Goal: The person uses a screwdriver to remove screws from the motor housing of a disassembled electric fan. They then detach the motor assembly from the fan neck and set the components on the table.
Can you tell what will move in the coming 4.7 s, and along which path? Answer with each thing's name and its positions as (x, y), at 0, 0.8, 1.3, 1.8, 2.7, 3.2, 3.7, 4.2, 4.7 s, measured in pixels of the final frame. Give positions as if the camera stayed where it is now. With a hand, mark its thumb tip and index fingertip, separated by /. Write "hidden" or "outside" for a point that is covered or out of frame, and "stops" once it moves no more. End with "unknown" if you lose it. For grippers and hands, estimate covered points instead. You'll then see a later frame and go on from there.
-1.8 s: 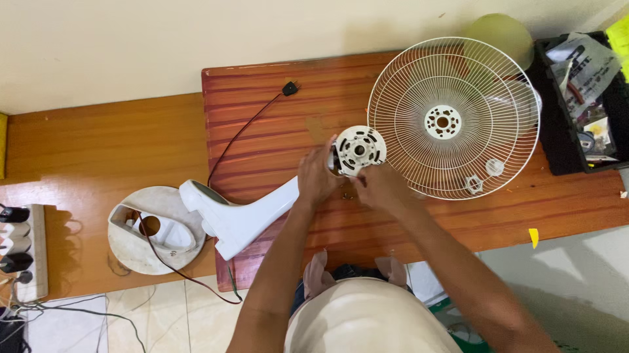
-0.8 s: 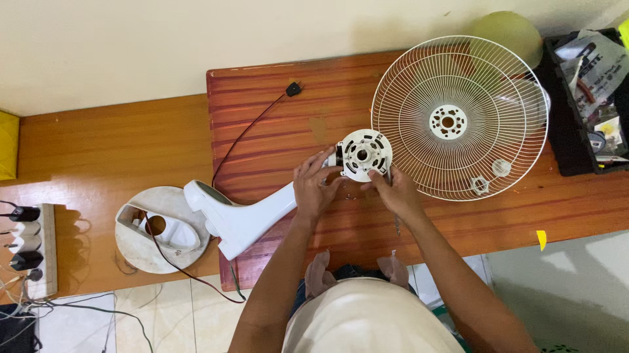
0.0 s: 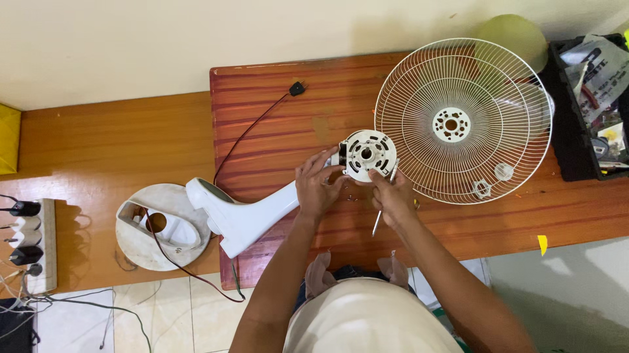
white round slotted motor cover: (371, 155) (371, 162) (369, 158) (358, 160) (345, 222) (354, 218) stops
fan motor on white neck stand: (272, 209) (272, 207) (270, 209) (280, 205) (280, 205) (300, 197) (302, 196) (354, 148) (373, 137)
white cup-shaped vented motor housing: hidden (369, 144) (369, 144) (369, 144) (369, 144) (398, 147) (398, 153) (392, 168) (394, 172)
thin metal screwdriver shaft: (383, 203) (384, 206) (382, 199) (387, 204) (380, 208) (405, 220) stops
left hand: (346, 179)/(342, 170) (345, 181)/(343, 172) (346, 181)/(344, 170) (330, 174)/(330, 165) (331, 220)/(323, 218) (337, 181)/(333, 142) (340, 176)/(332, 152) (330, 163)/(322, 131) (339, 143)/(321, 112)
right hand: (372, 174)/(374, 168) (372, 181)/(373, 178) (372, 172)/(374, 168) (366, 179)/(366, 177) (385, 215)/(380, 203) (367, 186)/(389, 142) (364, 191)/(385, 141) (362, 181)/(389, 138) (365, 180)/(401, 135)

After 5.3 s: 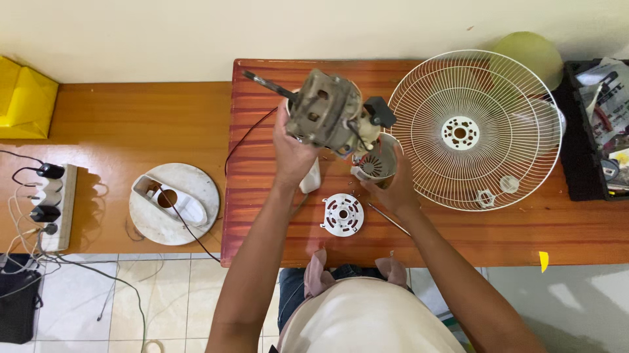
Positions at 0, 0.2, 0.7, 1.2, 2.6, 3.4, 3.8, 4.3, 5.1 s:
fan motor on white neck stand: (325, 114) (324, 118) (325, 122) (325, 133) (320, 139) (320, 137) (317, 132) (320, 140) (312, 136)
white cup-shaped vented motor housing: (376, 162) (382, 159) (396, 201) stops
left hand: (333, 128)/(308, 94) (332, 132)/(309, 98) (332, 131)/(308, 93) (328, 129)/(304, 93) (326, 133)/(302, 98) (321, 126)/(301, 95) (325, 130)/(302, 96) (322, 132)/(304, 104) (319, 135)/(306, 113)
right hand: (362, 185)/(397, 143) (365, 180)/(400, 140) (383, 154)/(386, 115) (378, 129)/(366, 120) (363, 176)/(358, 178) (341, 179)/(330, 182) (347, 196)/(333, 210) (383, 139)/(370, 123) (383, 133)/(369, 117)

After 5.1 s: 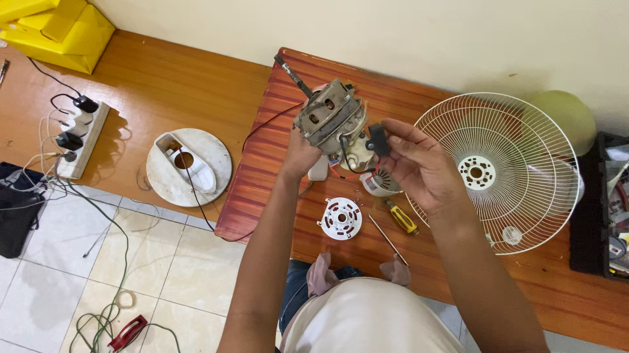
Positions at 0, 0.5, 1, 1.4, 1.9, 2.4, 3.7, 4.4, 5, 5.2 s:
fan motor on white neck stand: (333, 120) (338, 120) (341, 119) (344, 117) (351, 122) (334, 120) (346, 122) stops
left hand: (337, 135)/(331, 113) (341, 133)/(333, 103) (303, 154)/(281, 113) (351, 153)/(306, 113) (360, 149)/(308, 109) (358, 139)/(332, 111) (356, 169)/(312, 135) (354, 175)/(314, 127) (355, 174)/(312, 132) (354, 177)/(314, 125)
right hand: (396, 141)/(387, 125) (389, 135)/(377, 125) (389, 123)/(376, 113) (386, 111)/(373, 104) (390, 99)/(375, 98) (380, 106)/(368, 103) (399, 125)/(386, 120) (397, 137)/(385, 130) stops

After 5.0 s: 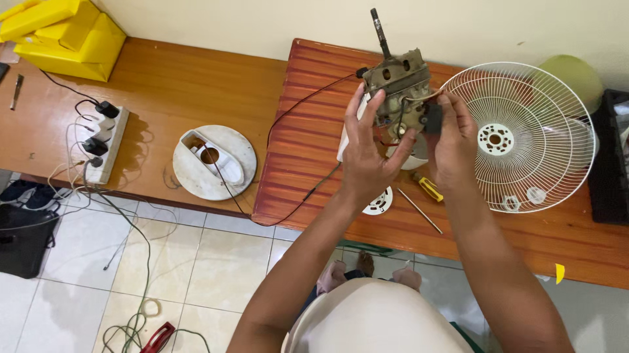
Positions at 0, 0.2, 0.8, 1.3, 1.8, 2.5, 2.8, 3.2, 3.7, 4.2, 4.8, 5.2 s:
fan motor on white neck stand: (399, 90) (397, 88) (419, 96) (413, 93) (413, 91) (417, 94) (418, 95) (415, 103) (398, 90) (384, 69) (382, 60) (380, 64)
left hand: (415, 134)/(378, 92) (412, 138)/(374, 88) (438, 139)/(411, 86) (431, 135)/(406, 87) (427, 135)/(411, 97) (429, 139)/(414, 99) (432, 141)/(413, 101) (412, 132)/(396, 91) (428, 127)/(376, 73) (409, 97)/(356, 44) (395, 89)/(351, 44) (393, 96)/(353, 40)
right hand: (446, 100)/(436, 96) (442, 99)/(435, 93) (467, 102)/(447, 92) (460, 99)/(447, 91) (460, 102)/(448, 92) (464, 106)/(453, 91) (469, 109)/(458, 94) (460, 112)/(443, 103) (430, 104)/(424, 94) (438, 100)/(439, 83) (423, 97)/(422, 84) (408, 88)/(417, 62)

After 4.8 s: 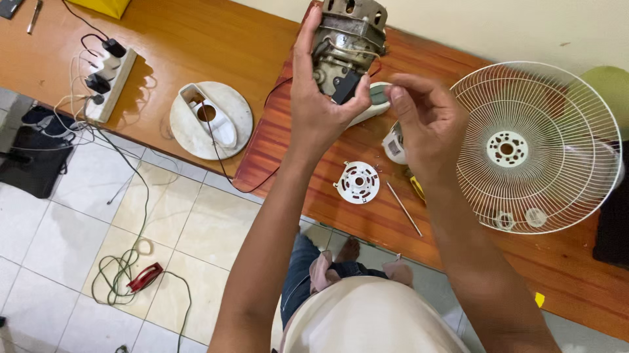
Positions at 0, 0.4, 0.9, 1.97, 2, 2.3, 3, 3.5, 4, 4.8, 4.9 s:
fan motor on white neck stand: (349, 44) (347, 49) (325, 29) (312, 22) (311, 22) (311, 23) (329, 32) (340, 32) (367, 56) (314, 88) (311, 92)
left hand: (364, 80)/(312, 20) (360, 88)/(317, 16) (327, 72)/outside (294, 48)/outside (295, 49)/outside (294, 58)/outside (335, 73)/(339, 16) (340, 65)/(341, 16) (368, 55)/outside (331, 109)/(269, 50) (327, 114)/(266, 61)
right hand: (393, 95)/(396, 79) (382, 82)/(397, 53) (346, 64)/(372, 21) (324, 71)/(369, 31) (324, 68)/(373, 26) (317, 63)/(351, 14) (327, 65)/(365, 22) (391, 36)/(355, 22) (395, 54)/(361, 49) (330, 92)/(352, 53) (324, 96)/(347, 55)

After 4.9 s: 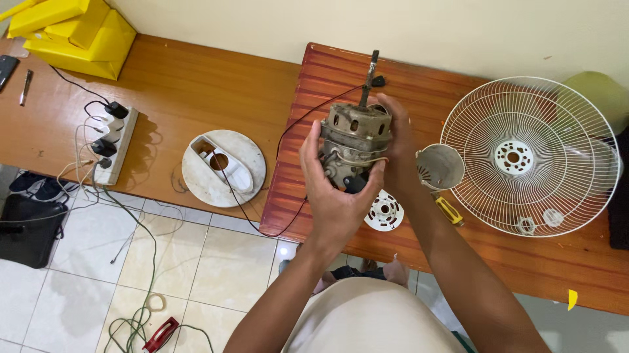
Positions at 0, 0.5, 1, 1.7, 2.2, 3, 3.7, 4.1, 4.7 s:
fan motor on white neck stand: (356, 143) (367, 154) (378, 127) (390, 115) (377, 115) (374, 100) (371, 103) (375, 105) (376, 107)
left hand: (383, 166)/(313, 124) (404, 186)/(327, 135) (423, 219)/(426, 219) outside/(608, 112) (471, 188)/(371, 82) (389, 128)/(350, 60) (398, 130)/(342, 71) (401, 131)/(348, 73) (403, 134)/(349, 74)
right hand: (362, 141)/(382, 101) (365, 151)/(387, 106) (405, 101)/(394, 83) (378, 141)/(379, 116) (413, 93)/(394, 82) (383, 122)/(400, 83) (470, 106)/(468, 88) outside outside

